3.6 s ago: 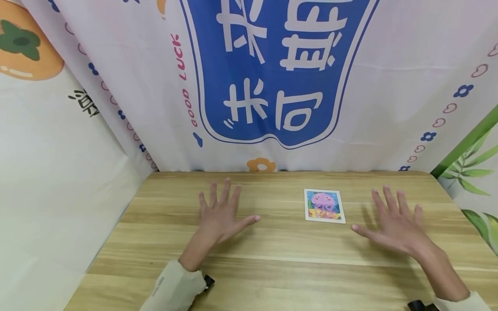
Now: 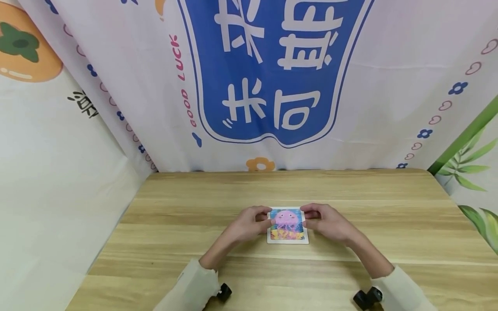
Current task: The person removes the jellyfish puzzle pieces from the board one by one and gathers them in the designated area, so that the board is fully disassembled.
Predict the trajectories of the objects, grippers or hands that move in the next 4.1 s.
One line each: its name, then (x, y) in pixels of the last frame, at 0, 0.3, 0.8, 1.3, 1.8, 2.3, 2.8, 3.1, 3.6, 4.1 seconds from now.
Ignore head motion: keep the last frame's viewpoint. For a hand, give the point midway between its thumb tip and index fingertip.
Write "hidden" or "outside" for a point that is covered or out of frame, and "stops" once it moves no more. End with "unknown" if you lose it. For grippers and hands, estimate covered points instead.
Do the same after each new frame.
left hand: (267, 216) (266, 216) (263, 225) (261, 232) stops
right hand: (294, 216) (294, 216) (288, 213) (275, 214) (268, 214) (270, 213) (272, 215) (268, 216) (268, 215) (267, 210)

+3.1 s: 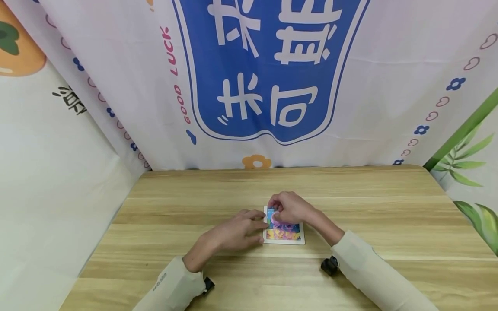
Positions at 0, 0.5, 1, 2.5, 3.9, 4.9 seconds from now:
light blue and pink corner puzzle piece: (272, 214) (272, 212) (272, 213) (302, 211) (314, 206) (314, 206)
right hand: (265, 215) (265, 214) (264, 208) (295, 205) (306, 201) (304, 200)

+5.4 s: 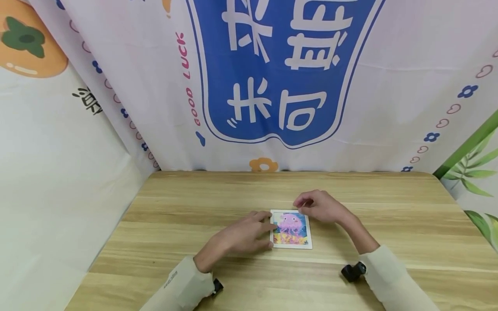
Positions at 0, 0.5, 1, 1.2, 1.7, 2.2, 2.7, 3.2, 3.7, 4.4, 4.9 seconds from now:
pink jellyfish face puzzle piece: (290, 219) (290, 219) (289, 218) (289, 217) (288, 218) (289, 218) (288, 217) (293, 216) (307, 212) (328, 211) (336, 211)
right hand: (291, 208) (285, 216) (284, 216) (284, 216) (283, 216) (284, 215) (284, 213) (288, 210) (302, 207) (320, 206) (329, 207)

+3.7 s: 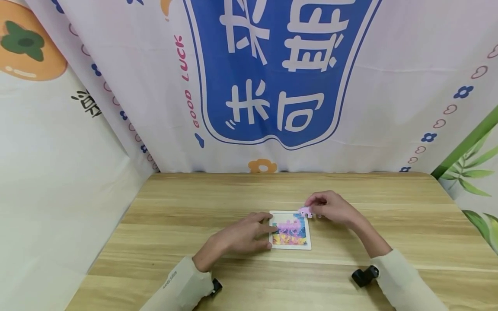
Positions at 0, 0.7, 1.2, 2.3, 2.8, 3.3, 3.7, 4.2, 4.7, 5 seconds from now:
pink jellyfish face puzzle piece: (306, 213) (326, 211) (334, 211) stops
right hand: (301, 208) (319, 207) (328, 207) (328, 210) (320, 207) (304, 210) (297, 214) (295, 218) stops

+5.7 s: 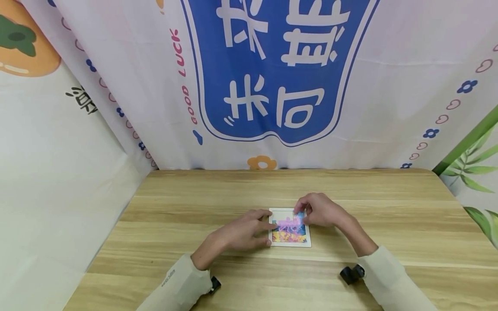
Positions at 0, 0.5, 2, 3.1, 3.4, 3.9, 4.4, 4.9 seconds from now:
blue corner puzzle piece with pink tab: (300, 217) (299, 215) (314, 212) (346, 211) (352, 212) stops
right hand: (293, 218) (291, 217) (308, 208) (338, 206) (343, 206) (342, 205) (342, 208) (339, 205)

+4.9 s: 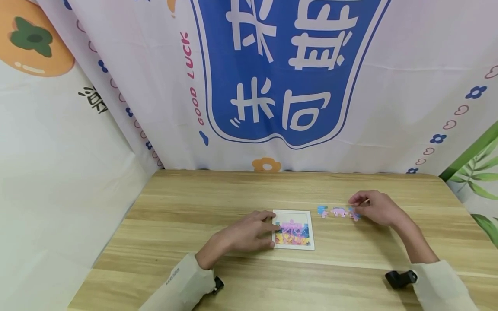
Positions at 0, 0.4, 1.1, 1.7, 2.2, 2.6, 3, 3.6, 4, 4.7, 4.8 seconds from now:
green, blue and purple edge puzzle piece: (282, 228) (282, 228) (282, 228) (282, 228) (282, 227) (282, 227) (281, 227) (287, 224) (298, 225) (317, 225) (319, 225)
left hand: (271, 235) (270, 235) (268, 248) stops
right hand: (343, 208) (318, 211) (291, 220) (278, 228) (277, 228) (278, 227) (275, 226) (280, 220) (291, 221) (308, 220) (310, 220)

